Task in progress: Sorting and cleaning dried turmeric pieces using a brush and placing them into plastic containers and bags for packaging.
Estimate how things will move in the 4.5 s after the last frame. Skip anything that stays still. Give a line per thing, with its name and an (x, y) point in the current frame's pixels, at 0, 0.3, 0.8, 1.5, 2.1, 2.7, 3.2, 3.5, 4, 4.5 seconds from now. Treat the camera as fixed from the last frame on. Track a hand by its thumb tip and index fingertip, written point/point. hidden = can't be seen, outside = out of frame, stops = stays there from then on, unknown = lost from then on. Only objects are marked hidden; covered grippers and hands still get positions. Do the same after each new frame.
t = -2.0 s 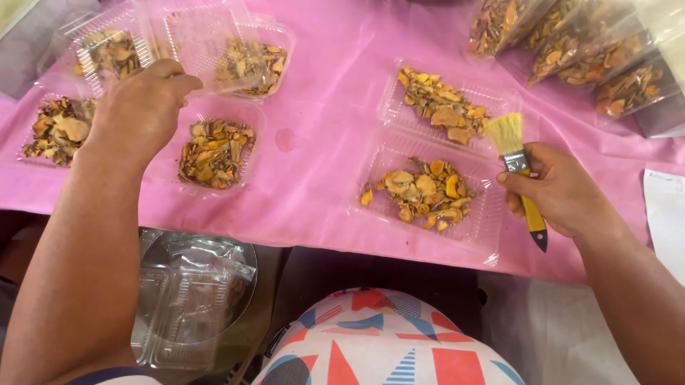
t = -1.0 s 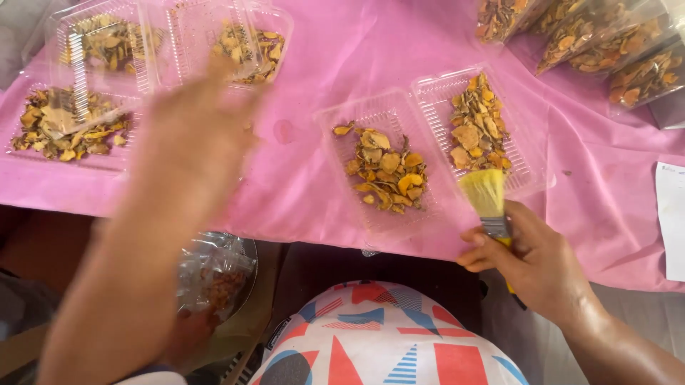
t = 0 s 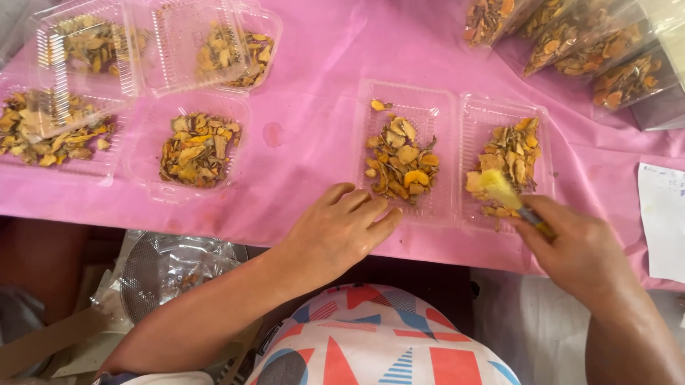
yellow-handled brush: (524, 211) (501, 138) (480, 98) (458, 109) (489, 92) (498, 150) (510, 129) (570, 130) (582, 111) (556, 112)
open clear clamshell container with turmeric: (455, 158) (475, 150) (473, 150) (465, 141) (469, 142) (474, 146) stops
left hand: (374, 217)/(392, 213) (405, 210)/(421, 200) (396, 210)/(421, 205) (392, 210)/(417, 204) (394, 208)/(421, 204) (398, 207)/(424, 203) (385, 181)/(408, 167) (398, 162)/(408, 160) (425, 181)/(410, 173) (449, 203)/(425, 193)
right hand: (519, 224)/(522, 203) (506, 153)/(501, 121) (478, 105)/(451, 103) (440, 115)/(419, 112) (493, 100)/(462, 107) (510, 156)/(477, 164) (507, 135)/(471, 125) (566, 126)/(556, 85) (598, 88)/(579, 77) (564, 91)/(548, 81)

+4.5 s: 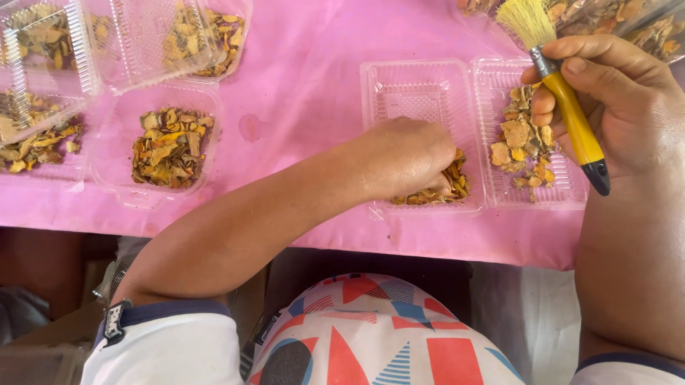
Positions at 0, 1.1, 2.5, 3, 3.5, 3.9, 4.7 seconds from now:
yellow-handled brush: (559, 91) (575, 167) (565, 74) (564, 78) (560, 76) (556, 78) (592, 122)
round orange turmeric slice: hidden (445, 114) hidden hidden (410, 90) (410, 90) hidden
left hand: (444, 192)/(417, 183) (440, 119)/(441, 113) (388, 106)/(392, 106) (392, 120)/(400, 116) (404, 152)/(393, 158) (397, 163)/(406, 170) (416, 147)/(470, 55)
right hand: (568, 65)/(549, 54) (549, 161)/(537, 138) (526, 68)/(524, 66) (526, 69)/(525, 67) (523, 71)/(523, 67) (517, 74)/(519, 69) (570, 108)/(533, 109)

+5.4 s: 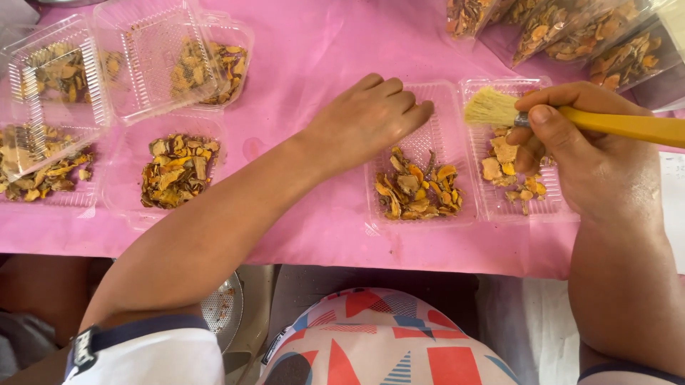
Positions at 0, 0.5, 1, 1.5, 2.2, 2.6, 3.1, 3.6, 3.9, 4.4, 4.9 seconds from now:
yellow-handled brush: (570, 119) (562, 116) (563, 120) (543, 174) (548, 173) (571, 163) (564, 160) (571, 158) (538, 197) (557, 177) (571, 177)
pale yellow turmeric slice: (411, 124) (397, 102) (397, 102) (397, 102) hidden hidden hidden hidden hidden hidden hidden
round tan turmeric slice: hidden hidden hidden hidden (448, 107) (424, 109) (395, 112) stops
small orange turmeric sliver: hidden hidden hidden hidden hidden hidden hidden hidden hidden (420, 106) (404, 106)
left hand: (393, 118)/(414, 115) (396, 152)/(394, 157) (383, 169)/(395, 180) (417, 156)/(422, 152) (443, 110)/(441, 105) (395, 95)/(400, 96) (393, 170)/(402, 178) (394, 162)/(404, 170) (429, 153)/(436, 148) (407, 107)/(404, 113) (375, 127)/(387, 141)
right hand: (535, 108)/(524, 102) (534, 103)/(522, 102) (531, 108)/(521, 105) (494, 160)/(484, 153) (515, 164)/(493, 154) (545, 151)/(528, 140) (544, 149)/(527, 138) (551, 150)/(534, 138) (496, 185)/(486, 167) (515, 167)/(496, 154) (541, 165)/(523, 151)

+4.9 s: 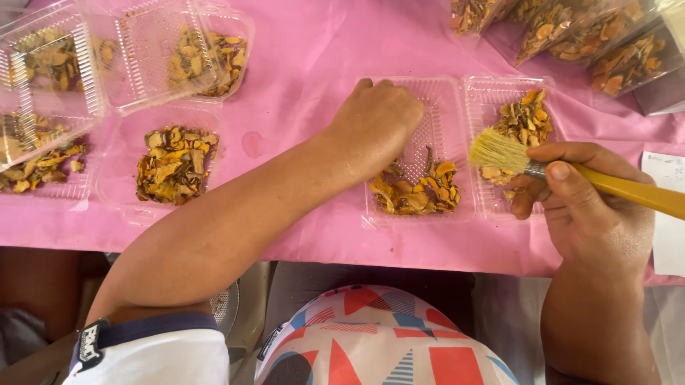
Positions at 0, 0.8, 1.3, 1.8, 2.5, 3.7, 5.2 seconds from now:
yellow-handled brush: (583, 179) (584, 185) (562, 193) (571, 193) (561, 182) (586, 194) (565, 195)
small orange turmeric sliver: (412, 104) (386, 105) stops
pointed yellow turmeric piece: hidden hidden hidden hidden (430, 156) (413, 101) (413, 101)
left hand: (381, 124)/(393, 138) (393, 174)/(399, 168) (406, 158)/(393, 164) (391, 164)/(411, 168) (420, 165)/(427, 159) (399, 171)/(413, 181) (381, 173)/(394, 187)
right hand: (553, 167)/(534, 152) (557, 172)/(538, 156) (530, 182)/(516, 166) (541, 181)/(529, 163) (513, 166)/(504, 152) (551, 177)/(538, 165) (536, 183)/(522, 167)

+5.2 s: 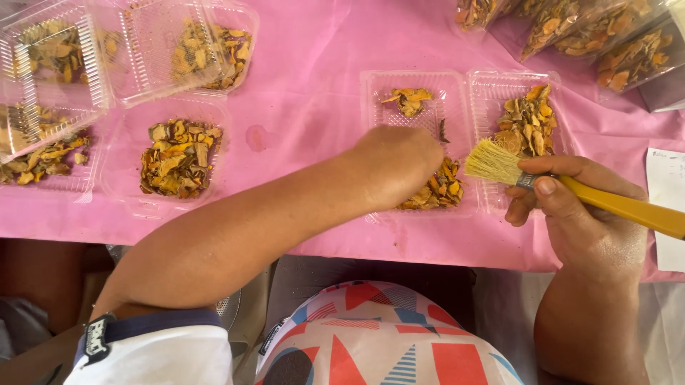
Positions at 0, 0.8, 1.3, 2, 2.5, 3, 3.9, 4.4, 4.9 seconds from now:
yellow-handled brush: (573, 190) (573, 189) (534, 199) (574, 188) (579, 190) (578, 190) (573, 188) (576, 195) (533, 208)
left hand: (386, 168)/(398, 182) (398, 161)/(412, 171) (431, 156)/(445, 150) (392, 82)/(406, 85) (407, 163)/(417, 173) (427, 177)/(431, 186) (422, 171)/(424, 177) (458, 150)/(464, 142) (441, 134)/(446, 120)
right hand: (543, 178)/(529, 161) (539, 177)/(526, 159) (495, 181)/(485, 163) (526, 161)/(521, 148) (535, 160)/(528, 150) (537, 161)/(531, 150) (530, 161)/(525, 151) (532, 182)/(520, 164) (486, 193)/(473, 179)

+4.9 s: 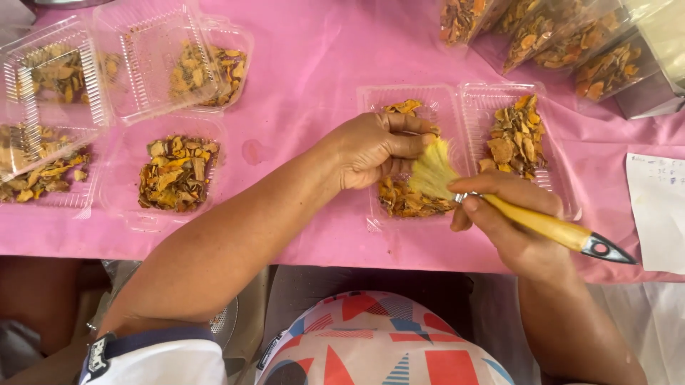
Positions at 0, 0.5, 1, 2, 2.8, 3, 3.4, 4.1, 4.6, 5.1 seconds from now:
yellow-handled brush: (517, 214) (559, 184) (560, 200) (561, 200) (557, 192) (547, 194) (563, 192) (557, 193) stops
small brown turmeric piece: (432, 139) (442, 151) (413, 92) hidden hidden hidden hidden hidden hidden hidden
small yellow turmeric chip: hidden hidden hidden hidden (438, 167) (430, 151) hidden hidden hidden hidden
left hand: (429, 146)/(433, 132) (435, 156)/(440, 137) (410, 91)/(424, 81) (395, 188)/(402, 196) (436, 166)/(447, 157) (443, 146)/(440, 139) (397, 114)/(408, 127) (410, 149)/(423, 165) (416, 155)/(421, 158) (408, 154)/(414, 165)
right hand: (472, 200)/(459, 188) (521, 176)/(508, 160) (514, 180)/(505, 167) (519, 181)/(510, 167) (511, 176)/(507, 162) (509, 172)/(500, 156) (525, 163)/(519, 154) (517, 165)/(511, 158) stops

